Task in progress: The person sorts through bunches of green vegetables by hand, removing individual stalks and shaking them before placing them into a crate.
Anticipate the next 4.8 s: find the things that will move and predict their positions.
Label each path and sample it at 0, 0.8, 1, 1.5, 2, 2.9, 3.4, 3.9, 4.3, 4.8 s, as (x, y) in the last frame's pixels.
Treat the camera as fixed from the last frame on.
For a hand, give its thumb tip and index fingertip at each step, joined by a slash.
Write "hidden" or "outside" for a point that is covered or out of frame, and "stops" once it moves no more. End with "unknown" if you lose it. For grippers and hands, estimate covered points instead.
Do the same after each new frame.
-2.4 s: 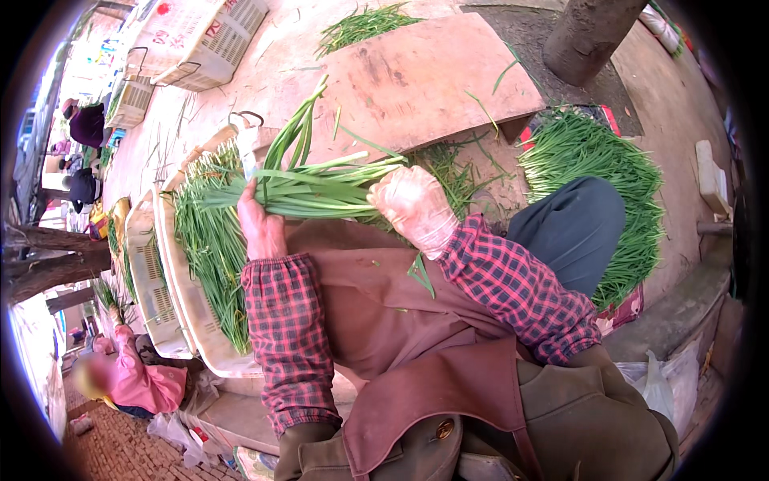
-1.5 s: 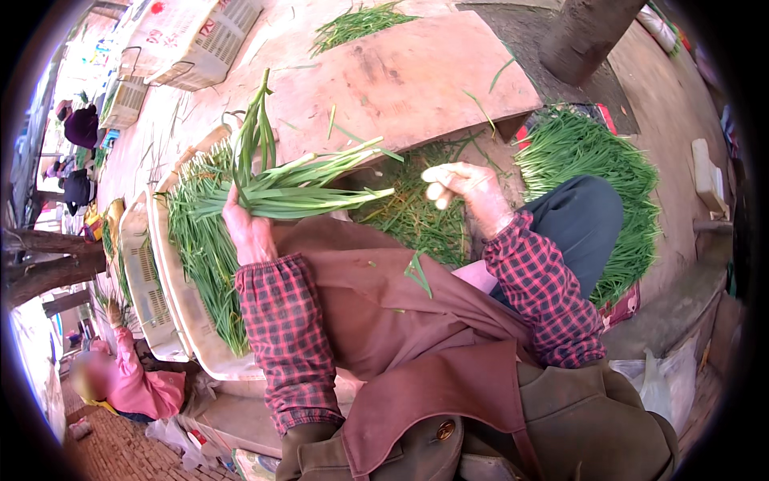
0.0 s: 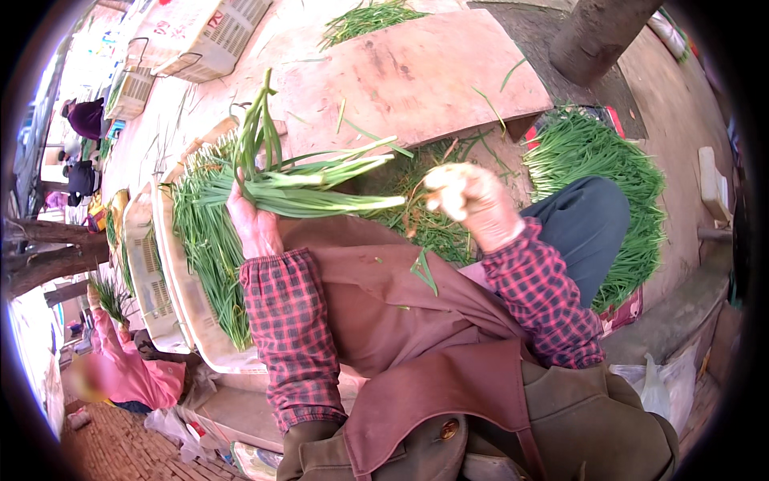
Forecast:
bunch of green garlic chives: (294, 192) (285, 209) (299, 199) (369, 114) (444, 134) (381, 198) (338, 161) (359, 237) (351, 272) (352, 284)
left hand: (239, 172)/(248, 162) (231, 163)/(242, 169) (243, 154)/(254, 158) (394, 93)/(384, 91) (374, 211)/(359, 190) (413, 267)/(405, 250) (335, 257)/(317, 205) (305, 318)/(319, 277) (308, 350)/(318, 322) (312, 357)/(317, 336)
right hand: (455, 179)/(435, 182) (441, 172)/(428, 171) (459, 161)/(446, 148) (400, 213)/(378, 170) (437, 159)/(408, 148) (403, 211)/(381, 203) (431, 218)/(431, 197) (479, 206)/(467, 201) (477, 182)/(470, 177) (401, 268)/(413, 270)

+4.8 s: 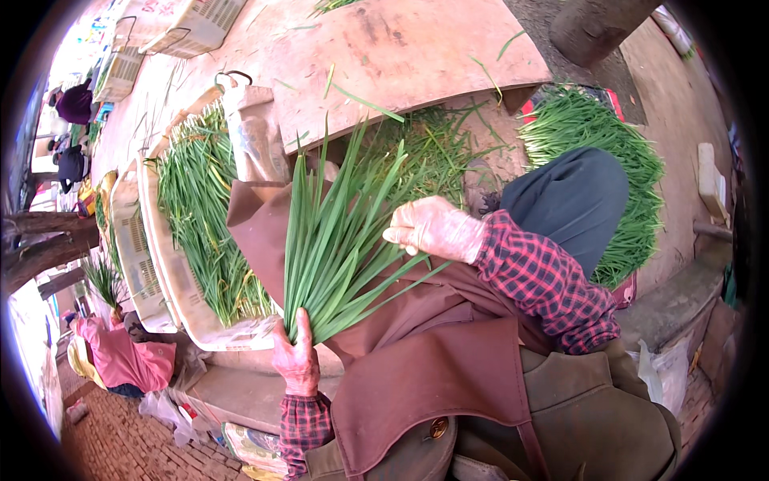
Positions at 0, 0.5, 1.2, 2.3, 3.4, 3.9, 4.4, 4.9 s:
bunch of green garlic chives: (336, 255) (346, 283) (345, 284) (353, 279) (351, 286) (352, 284) stops
left hand: (296, 333)/(300, 310) (307, 345)/(306, 334) (313, 344)/(295, 337) (311, 347)/(316, 333) stops
right hand: (388, 236)/(401, 239) (416, 131)/(414, 129) (356, 222)/(373, 210) (372, 165)/(373, 173) (347, 221)/(344, 231) (327, 196)/(332, 184) (333, 183)/(330, 189) (397, 158)/(383, 135)

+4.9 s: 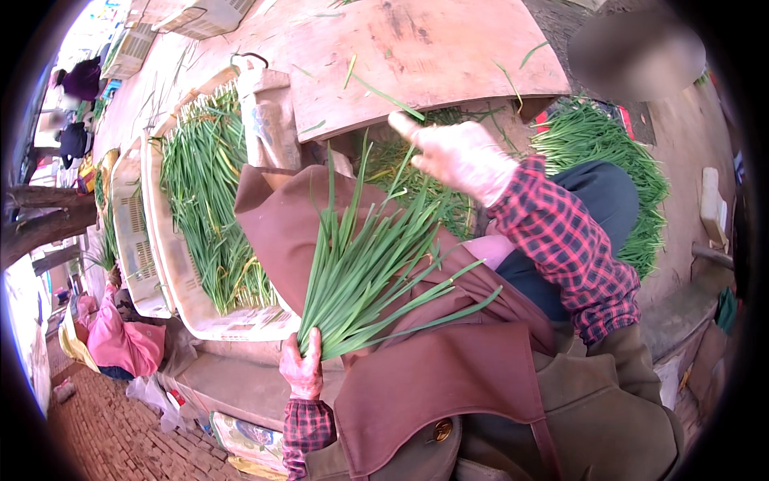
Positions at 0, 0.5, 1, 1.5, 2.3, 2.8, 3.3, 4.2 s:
bunch of green garlic chives: (358, 274) (358, 273) (340, 267) (335, 269) (340, 271) (337, 275) stops
left hand: (311, 344)/(316, 329) (308, 351)/(312, 327) (301, 341)/(300, 323) (301, 340)/(302, 321) (300, 348)/(296, 329) stops
right hand: (418, 155)/(406, 130) (411, 149)/(410, 150) (395, 128)/(386, 135) (372, 247)/(395, 243) (429, 161)/(443, 155) (385, 224)/(394, 193) (390, 166)/(384, 171) (420, 157)/(414, 160)

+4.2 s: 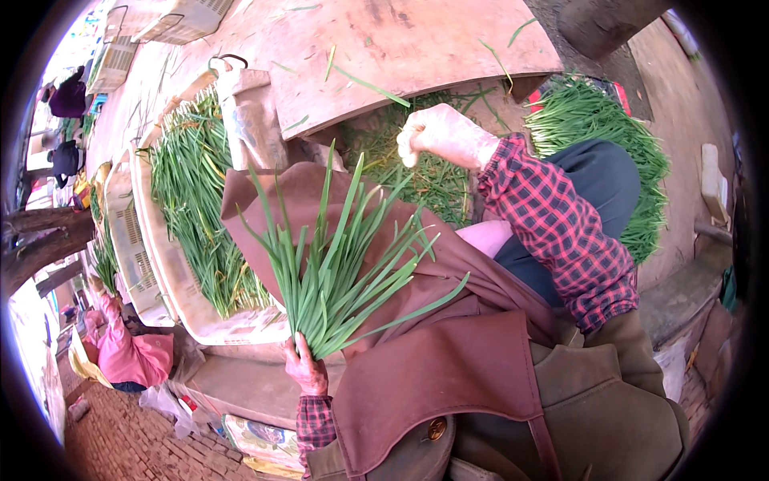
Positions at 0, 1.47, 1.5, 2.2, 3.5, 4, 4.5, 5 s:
bunch of green garlic chives: (333, 274) (330, 276) (330, 275) (330, 276) (327, 275) (324, 274) (312, 257) (314, 256)
right hand: (405, 147)/(400, 151) (329, 139)/(338, 152) (326, 143)/(334, 155) (323, 142)/(326, 149) (403, 131)/(401, 137) (385, 206)/(406, 195) (385, 127)/(392, 134) (396, 172)/(407, 181)

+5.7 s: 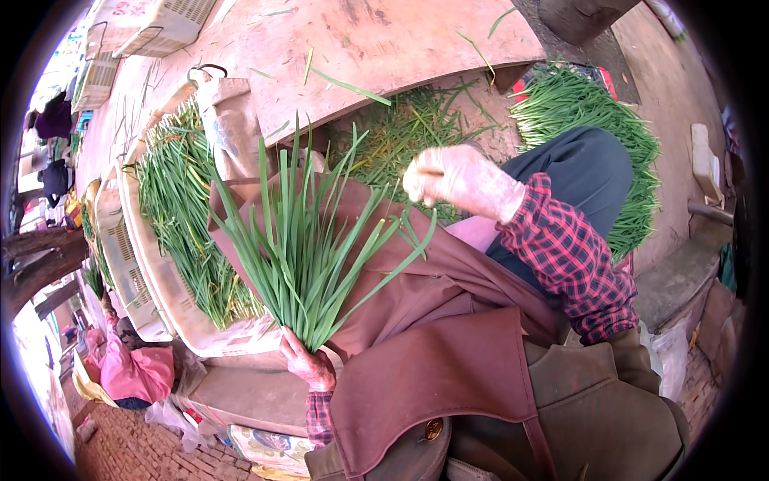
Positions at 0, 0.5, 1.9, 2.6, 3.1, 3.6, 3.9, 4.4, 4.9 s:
right hand: (409, 180)/(410, 185) (381, 250)/(390, 232) (421, 178)/(433, 182) (378, 202)/(381, 200) (336, 217)/(342, 208) (332, 208)/(326, 179) (333, 230)/(331, 215) (324, 245)/(327, 219) (319, 247)/(324, 251)

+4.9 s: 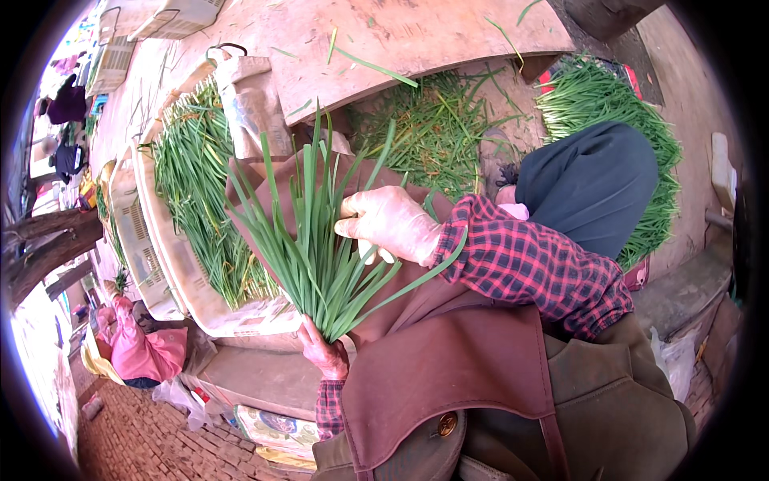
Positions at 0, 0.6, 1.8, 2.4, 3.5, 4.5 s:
bunch of green garlic chives: (324, 255) (323, 257) (325, 246) (338, 251) (339, 251) (341, 257)
left hand: (326, 332)/(303, 315) (325, 332)/(301, 315) (303, 329)/(298, 306) (311, 329)/(312, 304) (315, 327)/(313, 305) (317, 332)/(312, 311)
right hand: (340, 229)/(345, 233) (356, 235)/(365, 242) (433, 208)/(428, 216) (366, 190)/(364, 178) (387, 182)/(373, 135) (412, 149)/(400, 125)

